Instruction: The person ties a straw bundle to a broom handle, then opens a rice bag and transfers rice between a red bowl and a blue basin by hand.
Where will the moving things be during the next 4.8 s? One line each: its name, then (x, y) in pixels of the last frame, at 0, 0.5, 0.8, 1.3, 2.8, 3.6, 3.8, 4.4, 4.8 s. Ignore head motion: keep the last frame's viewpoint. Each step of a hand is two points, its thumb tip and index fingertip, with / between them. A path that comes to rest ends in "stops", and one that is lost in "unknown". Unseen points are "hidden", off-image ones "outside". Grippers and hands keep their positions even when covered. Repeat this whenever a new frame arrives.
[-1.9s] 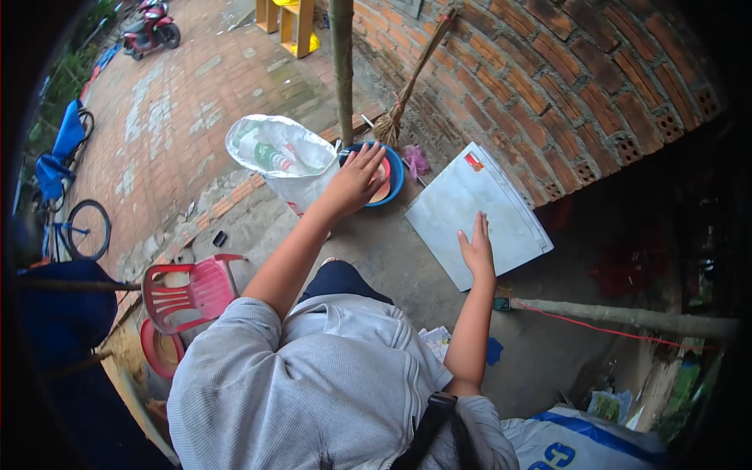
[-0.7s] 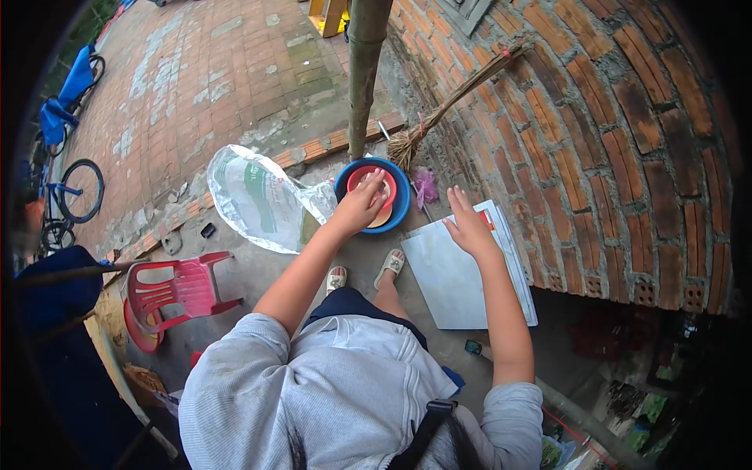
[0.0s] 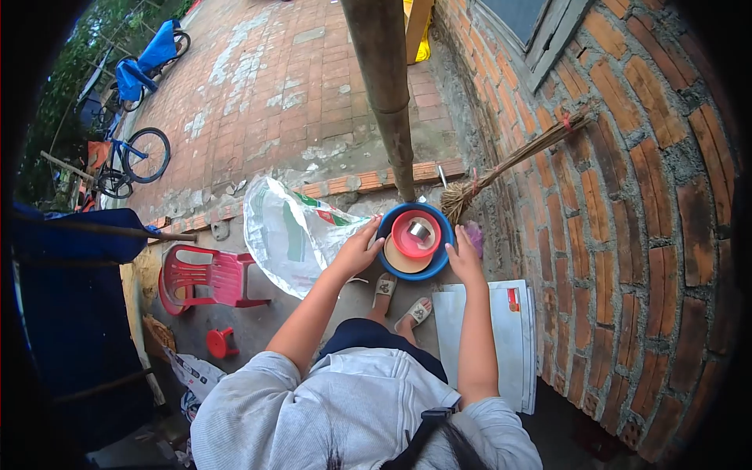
red plastic bowl: (416, 235) (416, 235) (416, 235) (416, 235) (416, 235) (431, 235) (466, 270) (442, 400) (415, 443)
small steel cup: (419, 233) (419, 233) (419, 233) (423, 232) (415, 265) hidden hidden hidden hidden
left hand: (382, 239)/(379, 218) (400, 237)/(400, 239) (410, 255)/(403, 253) (422, 238)/(419, 223) (407, 250)/(403, 260) (403, 255)/(404, 254) (417, 287)/(421, 278) (367, 415)/(361, 399) (382, 465)/(404, 466)
right hand: (446, 244)/(458, 225) (450, 253)/(458, 246) (450, 266)/(454, 265) (429, 274)/(436, 272) (438, 285)/(443, 282) (459, 277)/(464, 274) (484, 306)/(489, 290) (425, 456)/(435, 432) outside

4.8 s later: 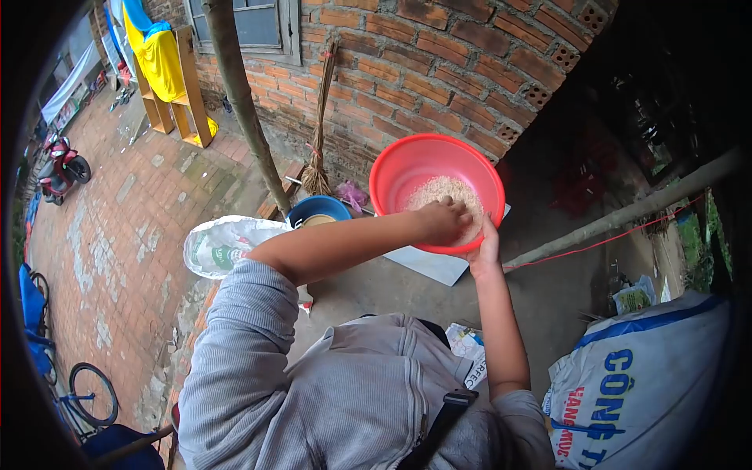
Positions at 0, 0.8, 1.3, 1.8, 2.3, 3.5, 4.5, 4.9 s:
red plastic bowl: (437, 190) (486, 272) (431, 292) (214, 288) (192, 215) (184, 250) (197, 218) (298, 177)
white woven sack with green and red print: (233, 244) (233, 244) (233, 244) (233, 244) (273, 259) (280, 237) (242, 281) (242, 281)
left hand: (455, 232)/(464, 217) (547, 245)/(530, 242) (417, 336)/(405, 323) (223, 342)/(195, 326) (186, 261)/(159, 244) (202, 281)/(204, 279) (189, 258)/(189, 254) (279, 199)/(276, 203)
right hand: (488, 212)/(467, 207) (531, 280)/(510, 273) (489, 283)/(465, 277) (315, 246)/(308, 244) (272, 222)/(262, 219) (295, 215)/(305, 202) (260, 204)/(266, 211) (329, 187)/(330, 182)

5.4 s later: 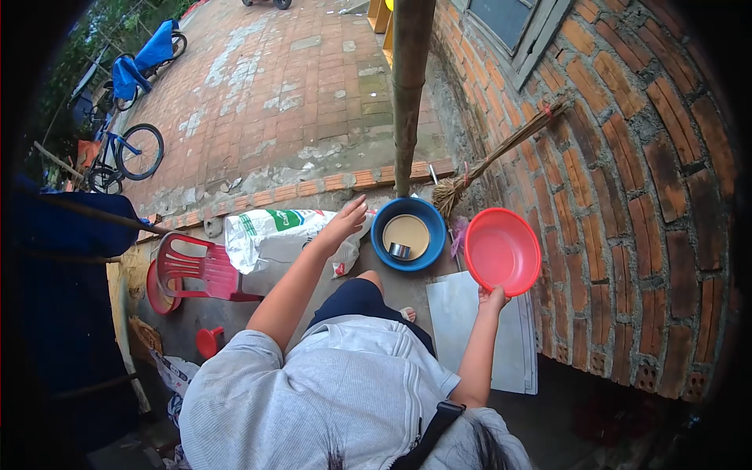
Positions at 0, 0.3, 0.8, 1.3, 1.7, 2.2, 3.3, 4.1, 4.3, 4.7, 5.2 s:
red plastic bowl: (502, 251) (500, 214) (451, 246) (443, 250) (440, 243) (444, 239) (430, 244) stops
small steel cup: (399, 250) (399, 250) (399, 250) (400, 247) (366, 206) (359, 215) stops
round beige tray: (405, 236) (405, 236) (405, 236) (405, 236) (405, 236) (405, 236) (322, 234) (328, 232) (367, 230) (391, 246) (314, 234)
left hand: (364, 206)/(363, 197) (367, 185)/(374, 189) (390, 226)/(390, 232) (401, 249)/(399, 242) (372, 217)/(369, 217) (395, 232)/(391, 223) (324, 244)/(318, 250) (328, 241)/(324, 247) (355, 234)/(352, 234) (375, 240)/(373, 242) (318, 243)/(314, 248)
right hand: (493, 281)/(504, 278) (502, 249)/(509, 248) (453, 265)/(460, 270) (440, 264)/(447, 271) (438, 256)/(444, 262) (440, 252)/(447, 259) (427, 257)/(433, 263) (427, 258)/(435, 264) stops

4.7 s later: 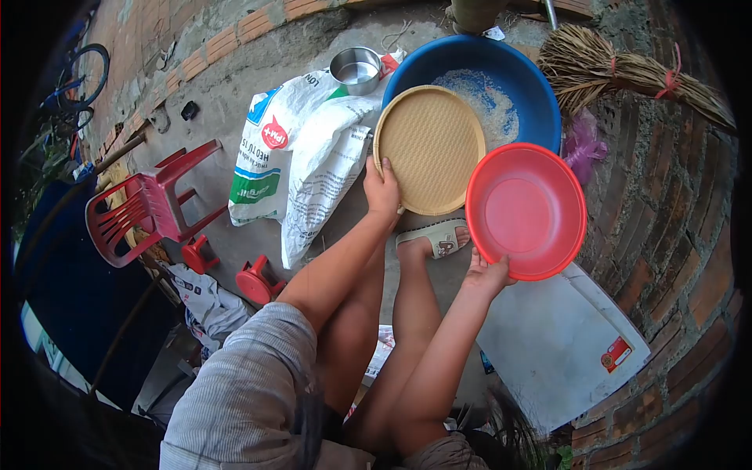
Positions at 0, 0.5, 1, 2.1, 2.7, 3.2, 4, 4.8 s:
red plastic bowl: (526, 211) (522, 209) (528, 222) outside outside outside outside outside
blue plastic basin: (476, 117) (476, 117) (471, 122) hidden hidden hidden hidden outside
round beige tray: (429, 150) (267, 117) (286, 92) stops
left hand: (383, 158)/(381, 156) (257, 160)/(257, 163) (409, 145)/(393, 146) unknown
right hand: (510, 254)/(514, 263) (507, 253)/(510, 261) (515, 264)/(515, 270) outside outside outside outside outside

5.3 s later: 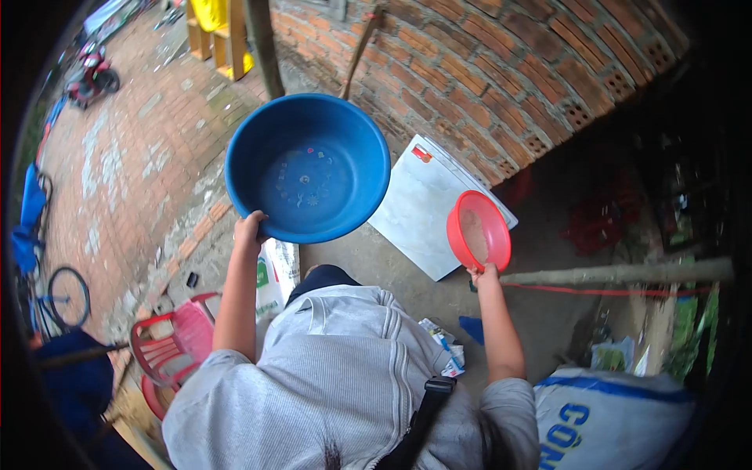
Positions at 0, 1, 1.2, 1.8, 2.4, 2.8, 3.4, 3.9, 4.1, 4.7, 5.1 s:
red plastic bowl: (478, 233) (366, 189) (360, 188) (351, 186) (326, 196) (323, 186) stops
blue plastic basin: (308, 168) (280, 204) (295, 207) (314, 188) (319, 195) (322, 203) (322, 183) stops
left hand: (263, 215)/(264, 214) (284, 227)/(293, 230) (302, 230)/(303, 235) (315, 193)/(304, 201) (319, 205)/(316, 205) (313, 226)/(307, 231) (316, 206)/(311, 211) (230, 120)/(210, 114) (183, 146)/(154, 151) (178, 388)/(161, 420) (261, 428)/outside
right hand: (484, 261)/(481, 259) (370, 199)/(370, 202) (361, 197)/(359, 200) (353, 193)/(356, 195) (353, 191)/(359, 193) (360, 197)/(363, 197) (351, 185)/(352, 184) (257, 119)/(248, 106) (216, 112)/(199, 95) (163, 347)/(126, 361) (238, 338)/(217, 372)

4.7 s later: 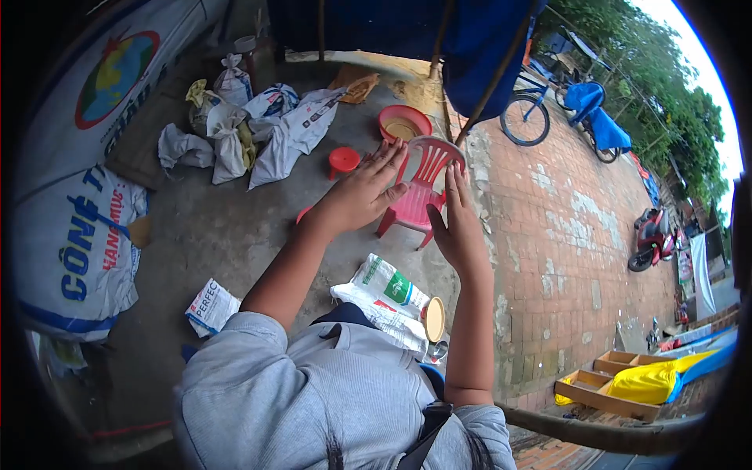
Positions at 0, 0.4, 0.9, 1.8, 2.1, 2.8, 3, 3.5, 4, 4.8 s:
left hand: (403, 187)/(401, 144) (322, 211)/(308, 164) (309, 274)/(273, 237) (129, 251)/(108, 235) (111, 257)/(92, 250) (84, 275)/(71, 287) (77, 286)/(68, 299) (41, 282)/(34, 290) (48, 230)/(33, 246) (39, 226)/(35, 241)
right hand: (434, 208)/(455, 168) (382, 255)/(380, 215) (337, 235)/(323, 182) (164, 213)/(145, 185) unknown

